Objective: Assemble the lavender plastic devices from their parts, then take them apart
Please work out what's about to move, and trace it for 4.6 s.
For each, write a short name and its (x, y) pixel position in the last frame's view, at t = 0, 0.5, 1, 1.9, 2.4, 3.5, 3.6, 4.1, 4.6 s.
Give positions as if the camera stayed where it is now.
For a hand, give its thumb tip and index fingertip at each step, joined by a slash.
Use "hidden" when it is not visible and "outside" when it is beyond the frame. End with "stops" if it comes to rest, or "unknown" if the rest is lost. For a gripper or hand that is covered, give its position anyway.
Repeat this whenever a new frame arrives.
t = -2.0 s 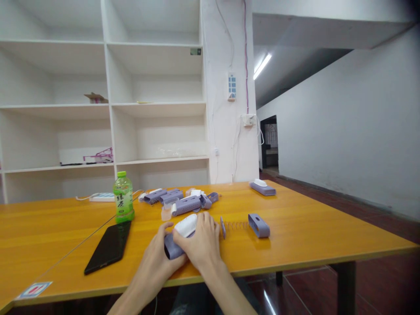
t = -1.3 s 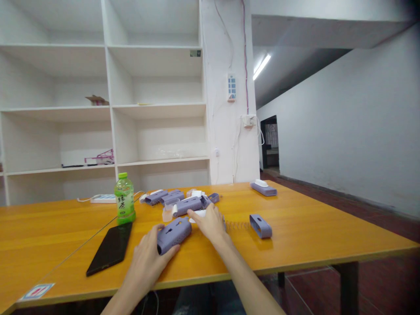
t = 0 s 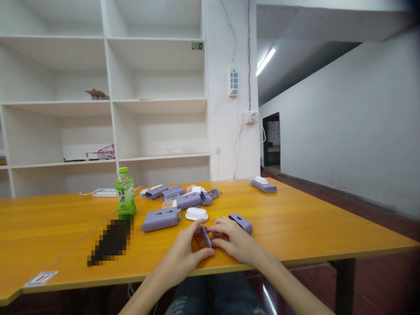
small lavender pusher plate: (206, 237) (204, 234) (192, 222) (176, 208) stops
metal coil spring: (217, 236) (215, 234) (210, 235) (208, 235) (209, 236) (202, 231) (207, 231) hidden hidden
lavender end cap: (241, 224) (241, 224) (241, 224) (222, 225) (221, 221) (211, 210) stops
left hand: (212, 250)/(208, 221) (208, 226)/(208, 233) (192, 231)/(193, 210) (209, 240)/(213, 237) (205, 239)/(207, 247) (207, 232)/(203, 234) (208, 231)/(205, 231) (178, 218)/(175, 226) (187, 221)/(177, 227)
right hand: (214, 239)/(205, 237) (213, 235)/(204, 230) (210, 243)/(203, 221) (226, 236)/(216, 218) (226, 231)/(218, 215) (211, 237)/(200, 225) (212, 232)/(203, 227) (207, 199)/(207, 199) (251, 190)/(253, 185)

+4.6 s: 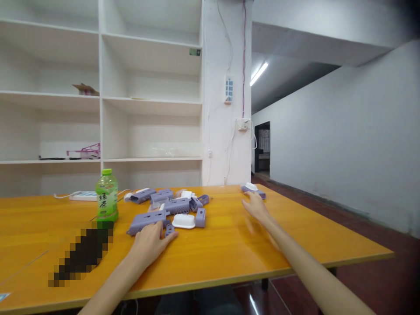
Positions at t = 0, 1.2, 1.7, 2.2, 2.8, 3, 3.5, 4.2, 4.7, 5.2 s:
lavender end cap: (201, 218) (192, 196) (189, 205) stops
lavender device with white brush head: (253, 191) (253, 191) (250, 193) (208, 229) (202, 243) (201, 244) (201, 244) (207, 232) (205, 246) (194, 245)
clear plastic cap: hidden hidden (240, 189) (186, 228) (178, 246) (178, 248) (178, 248) (167, 218) (171, 215) (171, 215)
small white roller: hidden hidden (242, 189) (187, 227) (180, 246) (180, 248) (180, 248) (188, 234) (184, 252) (180, 256)
left hand: (175, 230)/(163, 236) (195, 206)/(199, 201) (202, 227)/(210, 224) (199, 259)/(192, 217) (189, 268)/(188, 232) (187, 269)/(187, 231) (187, 270)/(187, 231) (163, 225)/(170, 210) (176, 246)/(182, 226) (184, 271)/(185, 239)
right hand: (242, 197)/(244, 192) (254, 193)/(267, 186) (254, 200)/(258, 194) (228, 246)/(219, 220) (209, 268)/(205, 228) (206, 267)/(204, 230) (207, 268)/(207, 231) (209, 250)/(212, 222) (212, 263)/(207, 229) (194, 270)/(197, 218)

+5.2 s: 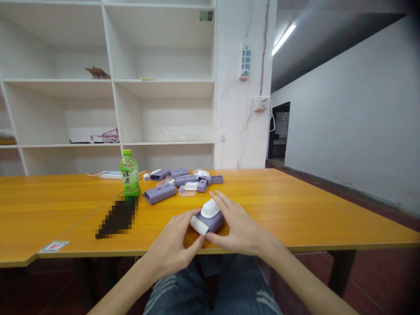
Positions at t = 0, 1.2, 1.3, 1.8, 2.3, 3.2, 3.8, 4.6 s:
small white roller: (199, 226) (198, 230) (197, 230) (182, 207) (182, 202) (183, 192) stops
left hand: (202, 237)/(202, 212) (207, 240)/(203, 211) (203, 239)/(202, 210) (188, 211)/(190, 197) (193, 192)/(191, 178) (219, 232)/(198, 195) stops
right hand: (212, 238)/(213, 194) (211, 243)/(209, 198) (213, 239)/(211, 197) (216, 223)/(219, 192) (216, 225)/(221, 201) (202, 217)/(224, 185) (204, 215)/(221, 193) (201, 211)/(222, 192)

